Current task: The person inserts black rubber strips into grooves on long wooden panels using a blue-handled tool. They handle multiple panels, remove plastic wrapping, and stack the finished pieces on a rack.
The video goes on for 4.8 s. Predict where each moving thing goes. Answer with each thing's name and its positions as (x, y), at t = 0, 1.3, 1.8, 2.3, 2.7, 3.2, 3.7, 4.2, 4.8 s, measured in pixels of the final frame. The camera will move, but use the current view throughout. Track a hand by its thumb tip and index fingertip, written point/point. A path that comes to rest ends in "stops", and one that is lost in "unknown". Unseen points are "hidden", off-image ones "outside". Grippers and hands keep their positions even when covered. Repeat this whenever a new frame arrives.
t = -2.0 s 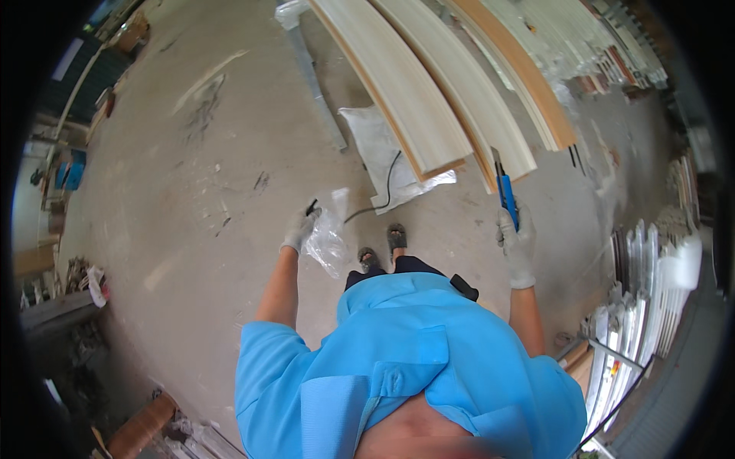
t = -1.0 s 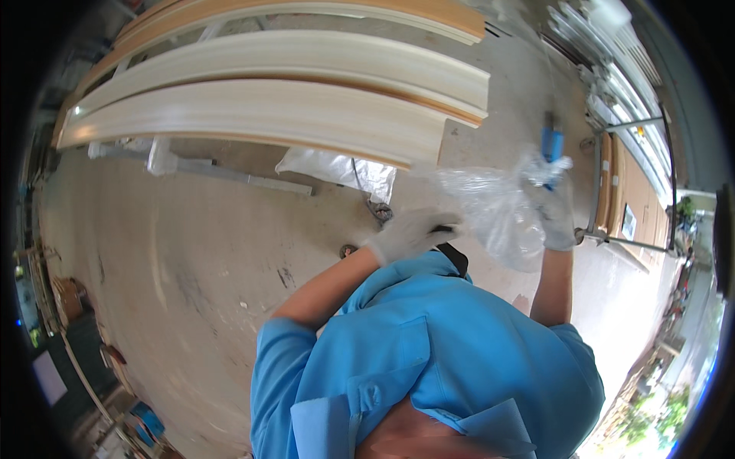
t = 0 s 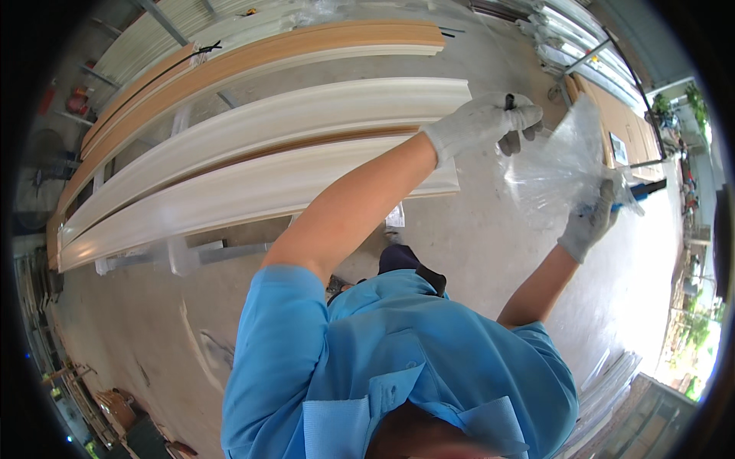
blue utility knife: (639, 193) (393, 72) (190, 88) (88, 212) (84, 286) (72, 255) (61, 252) (54, 251) (61, 252)
crumpled clear plastic wrap: (560, 170) (319, 132) (190, 141) (101, 242) (97, 307) (91, 304) (67, 283) (73, 260) (69, 263)
black rubber strip: (510, 106) (85, 206) (126, 172) (122, 201) (94, 223) (99, 220) (99, 220) hidden hidden
right hand: (608, 182)/(608, 173) (340, 106)/(369, 84) (178, 132)/(201, 101) (94, 245)/(98, 217) (88, 310)/(90, 291) (73, 261)/(75, 251) (63, 256)/(62, 249) (55, 254)/(54, 247) (62, 251)/(60, 250)

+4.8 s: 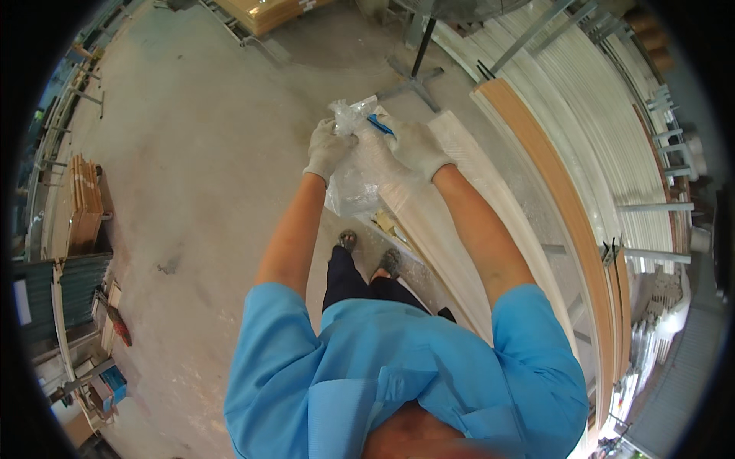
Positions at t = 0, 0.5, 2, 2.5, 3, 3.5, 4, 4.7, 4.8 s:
blue utility knife: (380, 125) (468, 259) (466, 156) (469, 136) (477, 136) (471, 135) (464, 143) (540, 244) (536, 242)
crumpled clear plastic wrap: (354, 161) (345, 168) (330, 259) (405, 216) (410, 204) (416, 199) (419, 199) (392, 211) (392, 210)
left hand: (358, 138)/(352, 125) (353, 156)/(352, 137) (335, 256)/(343, 241) (422, 164)/(428, 151) (428, 150)/(422, 145) (428, 152)/(431, 140) (428, 154)/(432, 143) (417, 166)/(416, 156) (415, 164)/(414, 155)
right hand: (390, 137)/(380, 117) (474, 274)/(474, 246) (472, 172)/(471, 148) (475, 152)/(473, 130) (480, 150)/(480, 128) (475, 148)/(472, 128) (469, 153)/(460, 134) (537, 256)/(539, 244) (532, 254)/(534, 243)

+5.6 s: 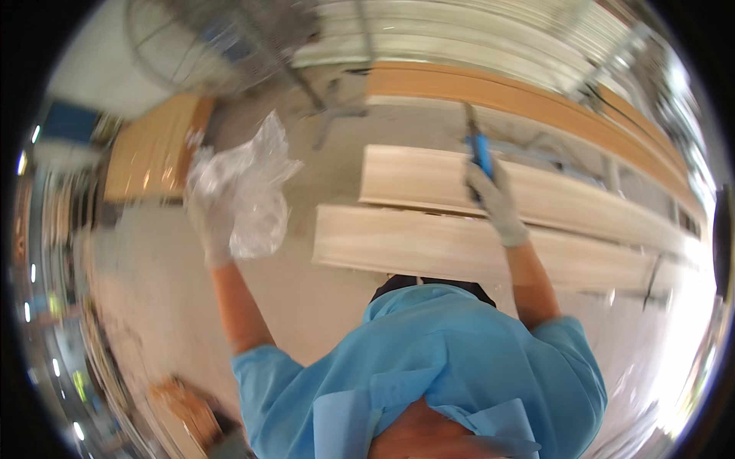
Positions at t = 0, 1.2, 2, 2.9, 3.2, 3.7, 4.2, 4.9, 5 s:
blue utility knife: (479, 155) hidden hidden (675, 384) (688, 368) (705, 336) hidden (715, 223) (715, 215)
crumpled clear plastic wrap: (248, 186) (580, 426) (626, 408) (674, 375) (688, 358) (701, 322) (715, 277) (711, 218) (711, 211)
left hand: (227, 183)/(206, 166) (577, 437)/(604, 415) (634, 389)/(642, 388) (676, 374)/(680, 366) (686, 364)/(693, 348) (699, 326)/(702, 318) (716, 283)/(717, 272) (714, 221)/(709, 208) (713, 215)/(709, 202)
right hand: (470, 166)/(467, 164) (565, 434)/(585, 413) (612, 416)/(616, 415) (677, 379)/(674, 376) (689, 365)/(686, 362) (705, 333)/(704, 329) unknown

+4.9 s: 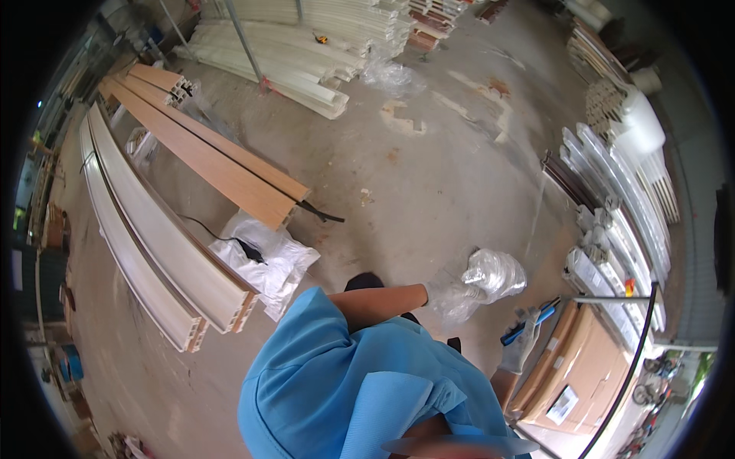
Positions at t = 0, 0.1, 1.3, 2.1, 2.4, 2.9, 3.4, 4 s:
blue utility knife: (532, 321) (546, 295) (415, 60) (294, 41) (249, 39) (189, 39) (142, 53) (130, 78)
crumpled clear plastic wrap: (482, 281) (495, 262) (390, 95) (390, 95) hidden hidden hidden hidden
short wooden panel with black strip: (155, 78) (155, 78) (155, 78) (155, 78) (155, 78) (155, 78) (158, 87) (162, 97)
left hand: (488, 295)/(487, 250) (499, 277)/(493, 232) (414, 72)/(412, 78) (258, 64)/(256, 73) (209, 83)/(210, 90) (180, 113)/(183, 120) (179, 108)/(187, 110) (187, 119)/(195, 131)
right hand: (538, 311)/(531, 307) (551, 283)/(542, 281) (413, 62)/(414, 67) (290, 46)/(295, 46) (246, 44)/(251, 44) (188, 43)/(190, 45) (141, 57)/(143, 58) (130, 81)/(133, 81)

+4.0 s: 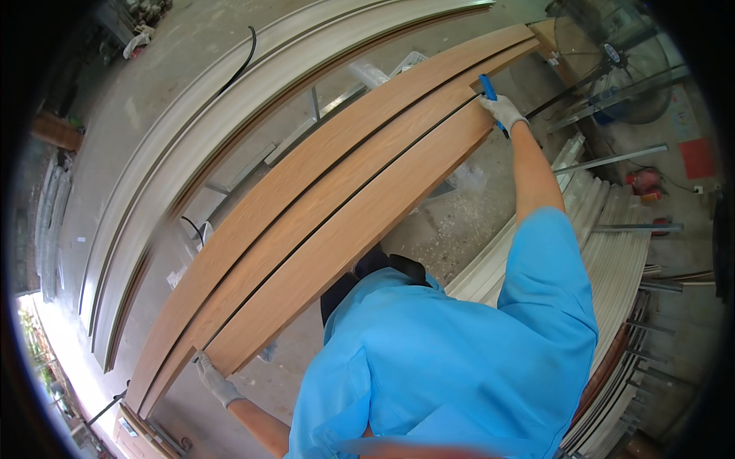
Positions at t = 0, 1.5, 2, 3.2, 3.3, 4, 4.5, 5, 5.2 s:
blue utility knife: (490, 94) (426, 26) (429, 42) (481, 104) (480, 106) (482, 72) (479, 58) (399, 101) (412, 100)
short wooden panel with black strip: (350, 224) (252, 156) (269, 162) (265, 153) stops
short wooden panel with black strip: hidden (322, 240) (322, 240) (342, 246) (347, 249) (375, 267) stops
long wooden panel with black strip: (304, 189) (304, 189) (304, 189) (304, 189) (304, 189) (325, 181) (323, 183) (300, 215) (300, 227)
left hand: (198, 352)/(199, 348) (130, 276)/(143, 290) (150, 270)/(160, 291) (225, 346)/(230, 351) (227, 349)/(231, 353) (177, 308)/(172, 313) (185, 329)/(174, 317) (189, 353)/(172, 332) (203, 351)/(185, 321)
right hand: (478, 97)/(483, 101) (412, 19)/(414, 28) (413, 37)/(422, 48) (473, 111)/(480, 117) (474, 112)/(480, 118) (467, 65)/(469, 73) (465, 63)/(473, 62) (427, 112)/(398, 94) (436, 107)/(410, 91)

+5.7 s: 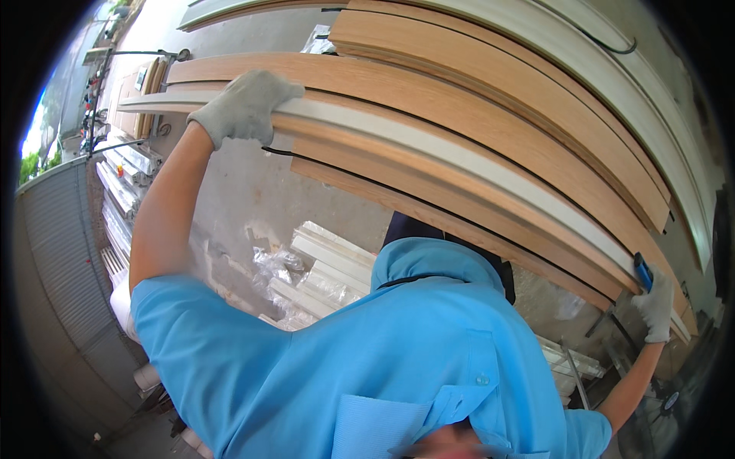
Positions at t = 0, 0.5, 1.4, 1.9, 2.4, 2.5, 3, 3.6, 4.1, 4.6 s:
blue utility knife: (643, 273) (619, 276) (606, 248) (604, 247) (629, 218) (617, 199) (584, 76) (573, 54) stops
long wooden panel with black strip: (454, 158) (451, 199) (476, 214) (479, 203) (463, 206) (463, 206) (463, 206) (463, 206) (433, 158) (429, 147)
left hand: (262, 133)/(282, 107) (282, 169)/(301, 143) (346, 130)/(335, 124) (344, 126)/(333, 117) (324, 72)/(315, 54) (357, 82)/(354, 59) (426, 103)/(420, 81) (308, 120)/(284, 123) (288, 143)/(297, 139) (275, 117)/(256, 124)
right hand: (637, 295)/(649, 265) (611, 306)/(621, 273) (594, 256)/(601, 254) (590, 244)/(596, 251) (618, 217)/(626, 214) (606, 200)/(613, 194) (581, 88)/(587, 73) (583, 86)/(588, 67) (494, 178)/(505, 168) (500, 176)/(509, 166)

